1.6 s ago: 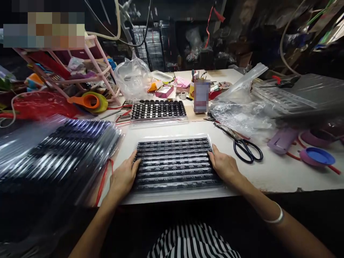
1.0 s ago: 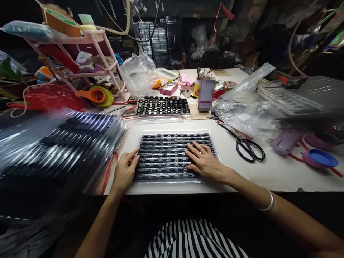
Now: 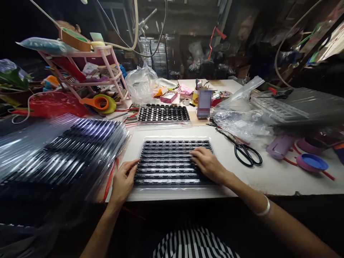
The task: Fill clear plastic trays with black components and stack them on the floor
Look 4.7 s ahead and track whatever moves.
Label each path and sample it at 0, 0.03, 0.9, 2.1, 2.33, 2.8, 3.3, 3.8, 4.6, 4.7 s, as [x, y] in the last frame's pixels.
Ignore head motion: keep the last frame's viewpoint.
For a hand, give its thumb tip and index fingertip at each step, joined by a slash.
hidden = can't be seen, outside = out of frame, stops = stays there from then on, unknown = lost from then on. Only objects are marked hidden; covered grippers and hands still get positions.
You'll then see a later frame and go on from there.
clear ribbed plastic lid: [174, 163] [174, 163] [179, 161] [224, 119] [235, 106] [218, 82] [158, 95] [141, 108] [179, 134] [180, 152]
clear tray of black components: [174, 164] [174, 165] [179, 163] stops
left hand: [128, 165]/[130, 159] [127, 165]/[130, 159] [128, 174]/[133, 166] [122, 169]/[124, 165] [152, 158]/[156, 152] [175, 136]/[173, 135] [141, 150]/[136, 149] [129, 157]/[123, 156] [122, 156]/[123, 152] [123, 161]/[127, 163]
right hand: [184, 157]/[181, 154] [190, 154]/[186, 150] [204, 145]/[201, 142] [238, 140]/[230, 133] [235, 141]/[227, 127] [222, 144]/[219, 138] [206, 150]/[205, 152] [205, 152]/[204, 154] [218, 154]/[212, 141] [219, 163]/[211, 152]

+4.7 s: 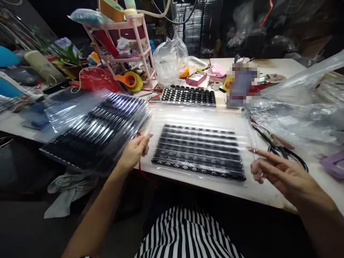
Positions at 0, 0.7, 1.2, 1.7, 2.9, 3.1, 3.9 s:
clear ribbed plastic lid: [199, 142] [197, 151] [196, 151] [194, 152] [199, 184] [203, 167] [193, 160]
clear tray of black components: [198, 151] [198, 151] [198, 151] [198, 151] [201, 186] [205, 171] [193, 160]
left hand: [141, 138]/[144, 141] [144, 148]/[149, 149] [176, 147]/[172, 131] [166, 145]/[167, 134] [138, 174]/[147, 163] [138, 150]/[144, 143] [177, 140]/[175, 128]
right hand: [247, 164]/[238, 150] [237, 169]/[228, 155] [193, 159]/[191, 139] [199, 151]/[200, 136] [248, 199]/[233, 186] [264, 177]/[259, 167] [200, 148]/[201, 136]

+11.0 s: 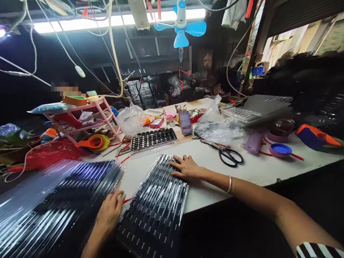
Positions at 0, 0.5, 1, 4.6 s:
clear tray of black components: [156, 204] [164, 203] [170, 199] [177, 183]
clear ribbed plastic lid: [156, 202] [163, 200] [170, 197] [91, 173]
right hand: [161, 174]/[159, 163] [181, 178]/[181, 166] [194, 186]/[192, 173] [210, 181]/[206, 177]

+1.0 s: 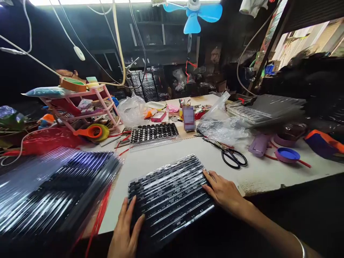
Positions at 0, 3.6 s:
clear tray of black components: [169, 199] [178, 183]
clear ribbed plastic lid: [169, 196] [87, 166]
left hand: [127, 217]/[122, 199] [115, 212]/[120, 205]
right hand: [194, 186]/[193, 173] [212, 182]/[208, 178]

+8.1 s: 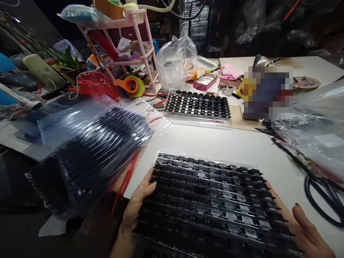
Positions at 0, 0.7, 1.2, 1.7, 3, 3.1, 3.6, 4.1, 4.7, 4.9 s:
clear tray of black components: [210, 204] [204, 206] [213, 202] [214, 202] [211, 197] [212, 197] [206, 197] [208, 195] [213, 193] [218, 191]

